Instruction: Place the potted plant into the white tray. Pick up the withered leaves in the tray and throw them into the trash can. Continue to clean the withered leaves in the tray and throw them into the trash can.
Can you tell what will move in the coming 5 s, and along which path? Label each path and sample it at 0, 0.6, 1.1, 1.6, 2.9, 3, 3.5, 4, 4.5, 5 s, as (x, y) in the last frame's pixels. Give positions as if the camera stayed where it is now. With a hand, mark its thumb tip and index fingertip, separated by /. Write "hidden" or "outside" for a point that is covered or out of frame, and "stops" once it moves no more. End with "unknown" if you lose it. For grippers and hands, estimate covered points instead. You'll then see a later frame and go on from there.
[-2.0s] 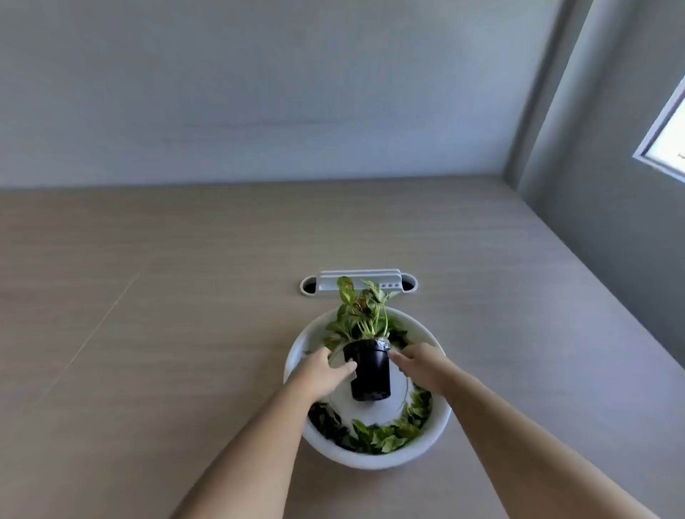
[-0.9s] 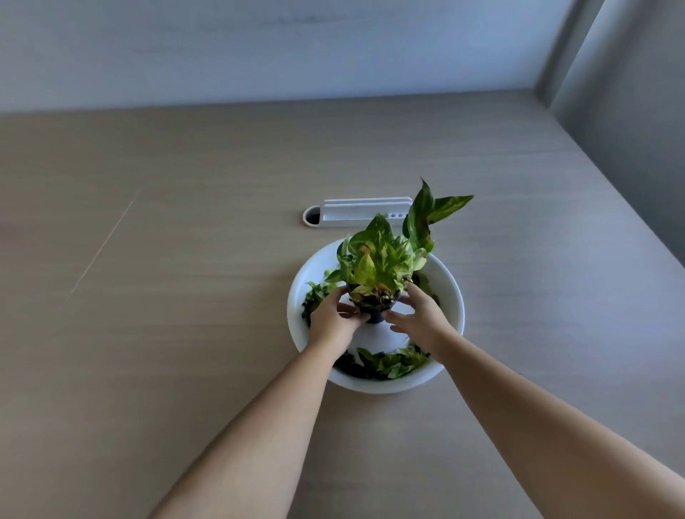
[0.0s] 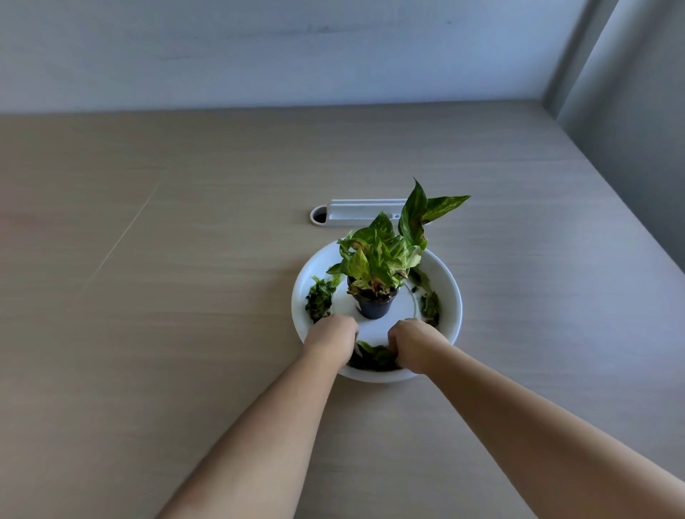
bunch of withered leaves: (359, 353) (363, 334) outside outside hidden hidden hidden hidden hidden hidden
bunch of withered leaves: (391, 355) (405, 330) outside hidden hidden hidden hidden hidden hidden hidden
bunch of withered leaves: hidden hidden hidden hidden hidden hidden hidden (395, 351) (391, 355) (427, 338)
left hand: (332, 347)/(348, 349) (351, 325)/(361, 331) outside outside outside outside (533, 445)/(513, 407) (371, 362)/(369, 340) (358, 350)/(369, 352) (370, 344)/(378, 348)
right hand: (409, 355)/(405, 360) (428, 325)/(413, 326) outside unknown

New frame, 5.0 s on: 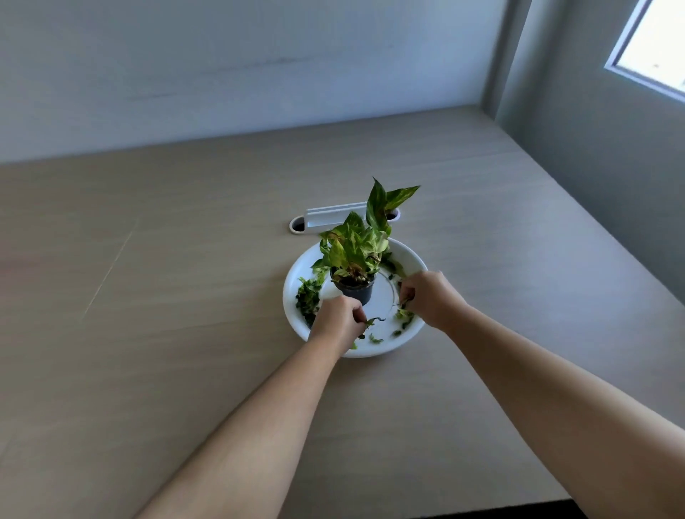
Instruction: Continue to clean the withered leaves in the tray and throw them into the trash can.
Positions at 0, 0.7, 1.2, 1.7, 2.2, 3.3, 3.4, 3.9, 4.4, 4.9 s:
bunch of withered leaves: (368, 324) outside outside hidden hidden hidden hidden hidden hidden hidden
bunch of withered leaves: (405, 310) outside outside hidden hidden hidden hidden hidden hidden hidden
bunch of withered leaves: hidden hidden hidden hidden hidden hidden (378, 336) (397, 299) (664, 360) outside
left hand: (357, 323)/(364, 326) outside outside outside outside (334, 340)/(349, 341) (335, 340)/(348, 343) (338, 317)/(346, 319) (574, 357)/(587, 359) outside
right hand: (419, 299)/(404, 304) outside outside outside outside (374, 333)/(380, 321) (386, 328)/(383, 329) (406, 298)/(396, 302) (678, 365)/(665, 367) outside

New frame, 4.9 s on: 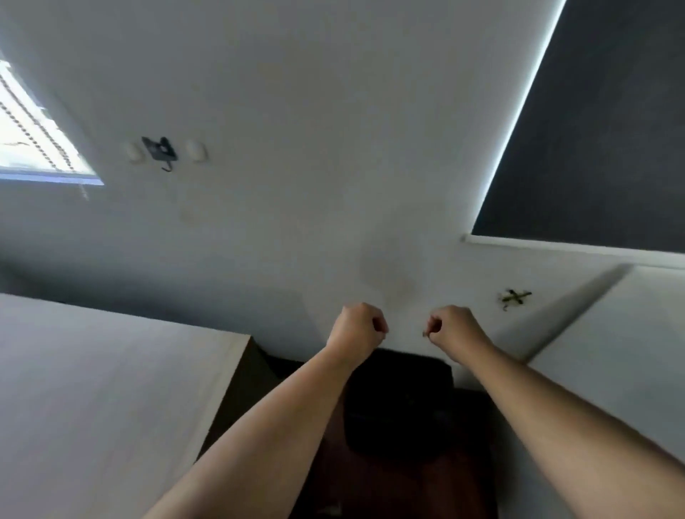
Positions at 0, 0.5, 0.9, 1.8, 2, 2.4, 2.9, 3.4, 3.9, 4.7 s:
bunch of withered leaves: (426, 333) (427, 363) hidden hidden hidden hidden hidden hidden hidden hidden
left hand: (376, 334)/(384, 333) (401, 346)/(399, 342) (382, 316)/(380, 314) outside outside outside outside outside outside outside
right hand: (437, 335)/(427, 340) (440, 353)/(435, 356) (426, 320)/(425, 326) outside outside outside outside outside outside outside

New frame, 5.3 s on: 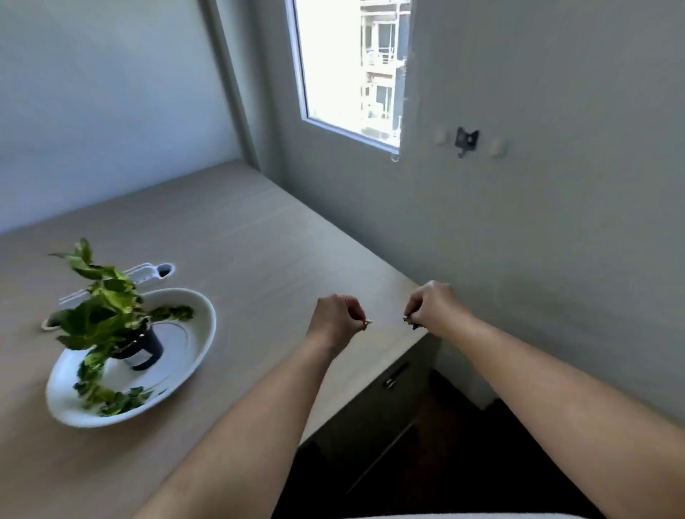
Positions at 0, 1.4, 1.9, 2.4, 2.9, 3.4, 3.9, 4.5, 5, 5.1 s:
bunch of withered leaves: hidden hidden hidden (75, 403) (102, 397) (105, 397) (117, 381) (480, 322) (578, 407) (568, 414)
bunch of withered leaves: hidden hidden hidden (110, 402) (109, 393) (122, 385) (150, 362) (534, 329) (619, 423) (609, 428)
left hand: (360, 326)/(364, 323) (573, 369)/(574, 366) (355, 308)/(353, 302) (87, 424)/(97, 420) (105, 408)/(112, 389) (94, 400)/(108, 400) (110, 385)/(113, 384) (467, 322)/(469, 319) (567, 401)/(570, 401) (568, 409)/(573, 404)
right hand: (412, 320)/(406, 319) (643, 401)/(630, 398) (411, 301)/(405, 304) (182, 371)/(179, 376) (115, 406)/(121, 393) (142, 385)/(136, 387) (167, 361)/(161, 362) (528, 332)/(523, 329) (623, 428)/(619, 423) (625, 437)/(622, 431)

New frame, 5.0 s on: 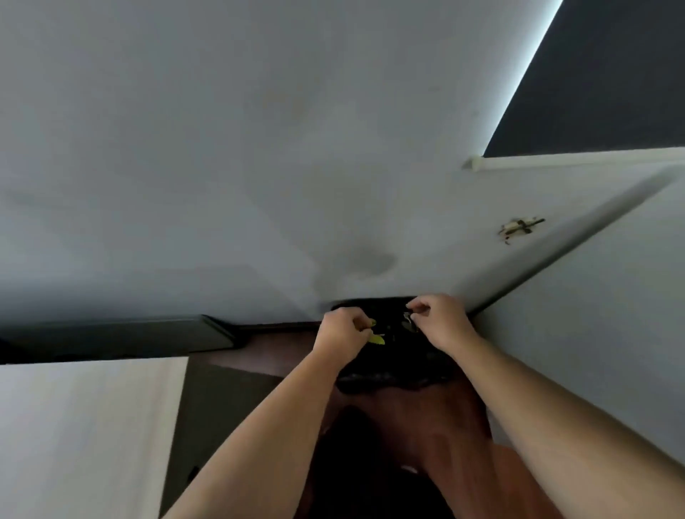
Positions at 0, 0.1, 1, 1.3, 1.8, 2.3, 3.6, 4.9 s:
bunch of withered leaves: outside outside outside outside outside outside (202, 443) hidden
bunch of withered leaves: outside outside outside outside outside outside (285, 406) hidden
left hand: (366, 331)/(368, 326) (372, 329)/(372, 314) outside outside outside outside (189, 464)/(189, 450) (343, 314)/(338, 306)
right hand: (414, 316)/(409, 310) (419, 314)/(414, 306) (11, 517)/outside outside outside outside (282, 403)/(273, 417) (405, 297)/(401, 300)

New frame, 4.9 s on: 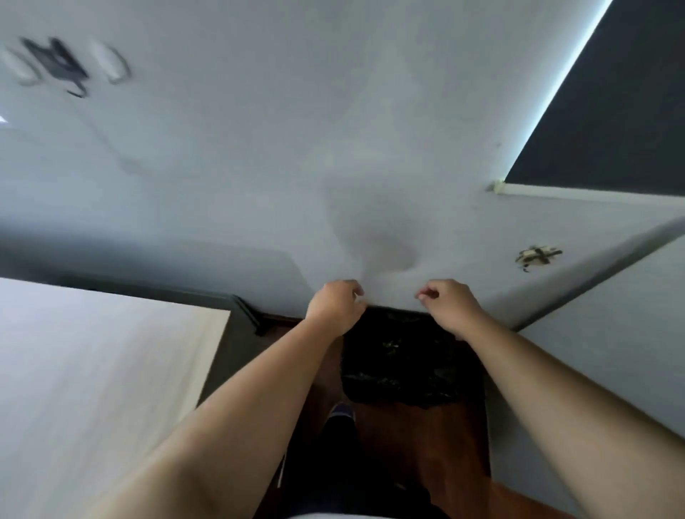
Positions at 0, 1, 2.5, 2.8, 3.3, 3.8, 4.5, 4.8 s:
left hand: (364, 301)/(361, 295) outside outside outside outside outside outside outside
right hand: (421, 297)/(417, 300) outside outside outside outside outside outside outside

